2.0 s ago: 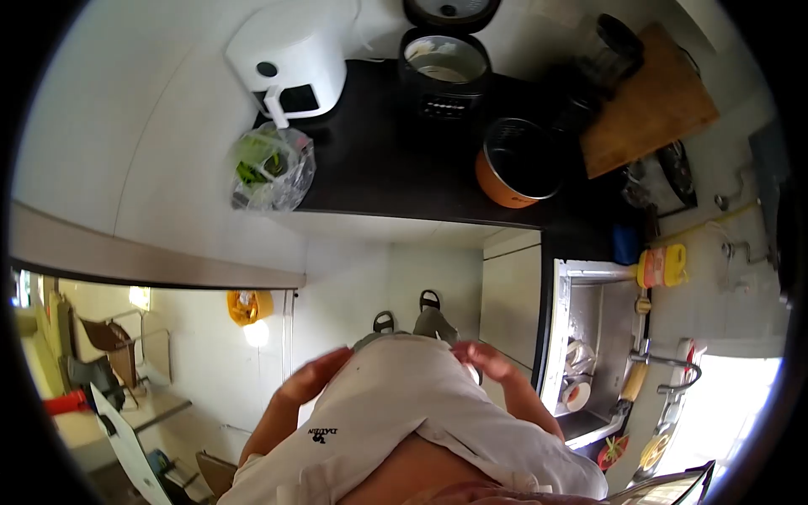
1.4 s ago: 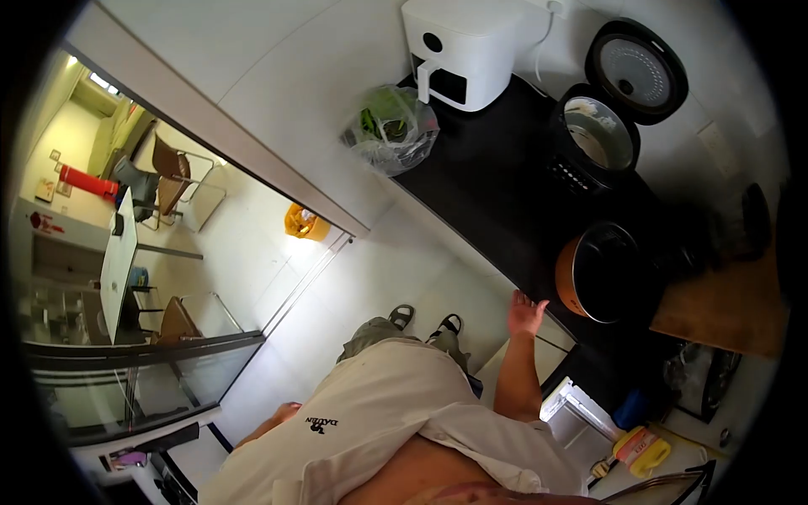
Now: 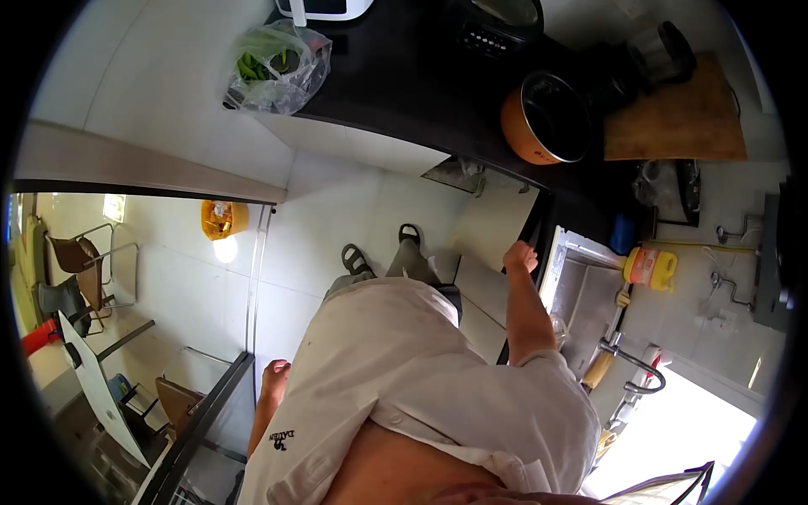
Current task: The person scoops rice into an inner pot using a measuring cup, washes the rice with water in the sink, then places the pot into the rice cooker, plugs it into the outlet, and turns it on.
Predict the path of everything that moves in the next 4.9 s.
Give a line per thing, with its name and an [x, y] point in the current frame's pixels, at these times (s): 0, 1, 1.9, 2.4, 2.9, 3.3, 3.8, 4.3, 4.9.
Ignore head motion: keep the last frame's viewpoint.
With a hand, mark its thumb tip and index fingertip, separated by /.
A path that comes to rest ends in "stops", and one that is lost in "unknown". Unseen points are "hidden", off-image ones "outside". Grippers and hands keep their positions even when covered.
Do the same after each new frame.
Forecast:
orange-lidded rice container: hidden hidden [483, 157] [485, 170] [470, 196] [461, 221] [448, 258] [417, 150] [406, 70]
cream cabinet door: [497, 222] [520, 212] stops
left hand: [290, 365]/[287, 361] [368, 402]/[365, 397] [337, 367]/[334, 363] [335, 366]/[333, 361] [326, 356]/[323, 349] [322, 344]/[318, 334] [363, 292]/[348, 256] [325, 154]/[324, 125] [344, 74]/[324, 54]
right hand: [513, 249]/[519, 245] [501, 160]/[495, 162] [493, 158]/[484, 166] [488, 181]/[482, 181] [471, 221]/[465, 217] [462, 264]/[455, 257] [471, 320]/[469, 305] [474, 208]/[466, 187] [462, 117]/[451, 109]

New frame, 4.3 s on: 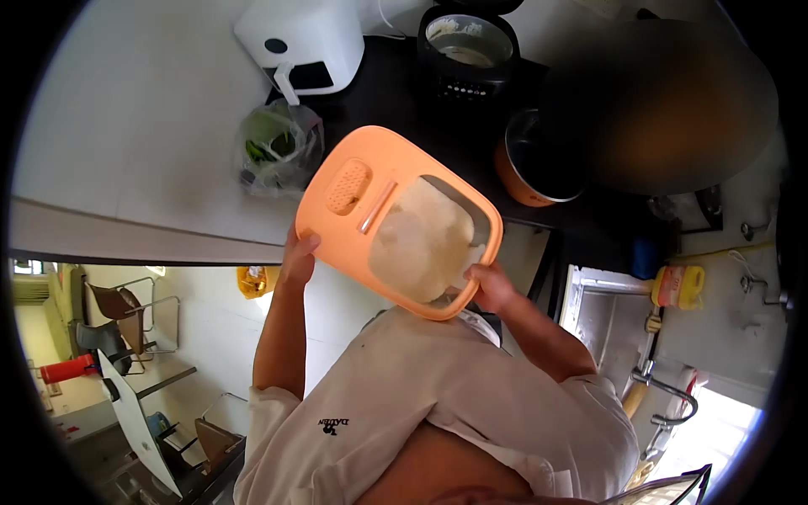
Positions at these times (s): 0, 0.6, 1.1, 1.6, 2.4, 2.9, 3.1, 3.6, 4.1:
orange-lidded rice container: [398, 222] [379, 145] [370, 131] [386, 129] [400, 117] [397, 123] [397, 122] [399, 127] [398, 136]
clear plastic measuring cup: hidden hidden [419, 159] [433, 144] [406, 165] [414, 149] [414, 148] [439, 138] [555, 149]
left hand: [311, 239]/[314, 208] [314, 167]/[303, 142] [305, 140]/[305, 119] [327, 152]/[315, 134] [346, 137]/[325, 117] [342, 144]/[322, 125] [344, 143]/[323, 123] [345, 150]/[324, 130] [339, 158]/[319, 140]
right hand: [461, 270]/[454, 248] [442, 180]/[433, 172] [435, 172]/[424, 158] [440, 160]/[432, 135] [413, 159]/[409, 154] [429, 144]/[428, 135] [432, 146]/[431, 135] [459, 137]/[450, 131] [555, 160]/[562, 140]

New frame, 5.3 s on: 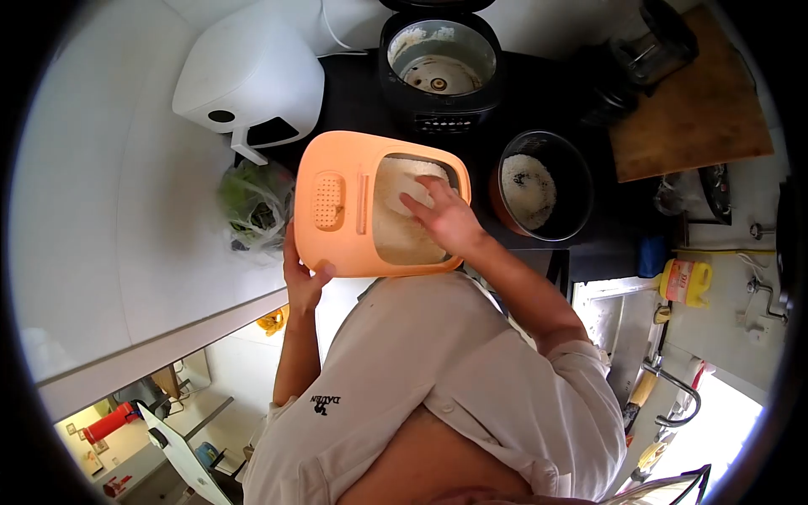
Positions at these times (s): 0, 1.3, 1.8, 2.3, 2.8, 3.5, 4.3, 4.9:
clear plastic measuring cup: [412, 193] [472, 196] [581, 171] [554, 169] [407, 219] [404, 217] [572, 180] [439, 194]
right hand: [422, 215]/[405, 194] [495, 196]/[481, 185] [583, 192]/[580, 175] [554, 190]/[566, 170] [416, 235]/[404, 220] [421, 210]/[411, 203] [576, 202]/[571, 180] [451, 218]/[438, 199]

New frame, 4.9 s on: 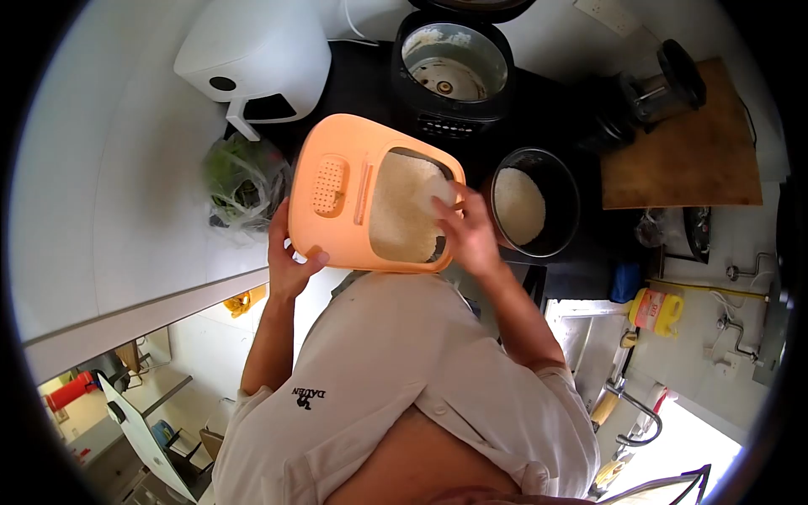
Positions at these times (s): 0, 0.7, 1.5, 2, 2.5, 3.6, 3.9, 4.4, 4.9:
clear plastic measuring cup: [436, 196] [397, 222] [554, 190] [574, 194] [444, 193] [395, 217] [423, 208] [572, 196] [589, 193]
right hand: [444, 221]/[435, 201] [413, 215]/[406, 205] [561, 204]/[569, 189] [573, 218]/[571, 199] [457, 212]/[458, 190] [417, 208]/[403, 202] [449, 205]/[436, 194] [571, 211]/[575, 194] [583, 210]/[586, 194]

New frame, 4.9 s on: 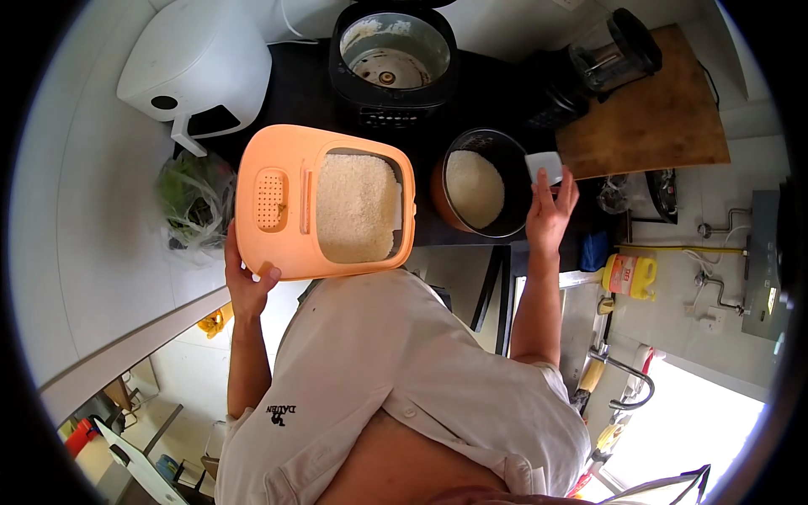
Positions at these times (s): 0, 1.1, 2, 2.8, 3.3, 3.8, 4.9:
clear plastic measuring cup: [544, 168] [368, 175] [375, 212] [362, 178] [357, 230] [364, 215] [376, 203]
right hand: [539, 186]/[541, 170] [365, 202]/[356, 184] [378, 236]/[375, 214] [365, 200]/[357, 182] [360, 226]/[357, 211] [374, 216]/[373, 201] [382, 219]/[383, 199]

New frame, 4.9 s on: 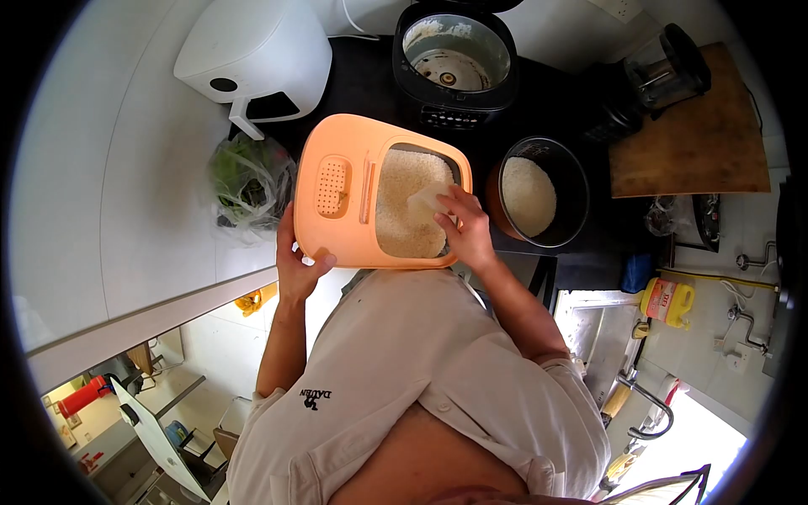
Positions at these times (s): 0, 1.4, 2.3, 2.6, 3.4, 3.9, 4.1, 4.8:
orange-lidded rice container: [381, 194] [386, 195] [384, 195] [382, 195] [384, 236] [360, 299] [345, 336] [447, 329]
clear plastic measuring cup: [429, 202] [557, 177] [592, 185] [472, 192] [383, 237] stops
left hand: [334, 256]/[294, 204] [334, 255]/[297, 203] [332, 255]/[297, 204] [333, 256]/[298, 206] [350, 312]/[318, 281] [318, 363]/[308, 333] [303, 383]/[300, 354] [367, 331]/[364, 301]
right hand: [438, 217]/[441, 197] [560, 192]/[570, 177] [606, 201]/[605, 191] [496, 203]/[500, 188] [457, 240]/[469, 211] [426, 296]/[412, 272] [413, 342]/[403, 315] [453, 377]/[460, 362]

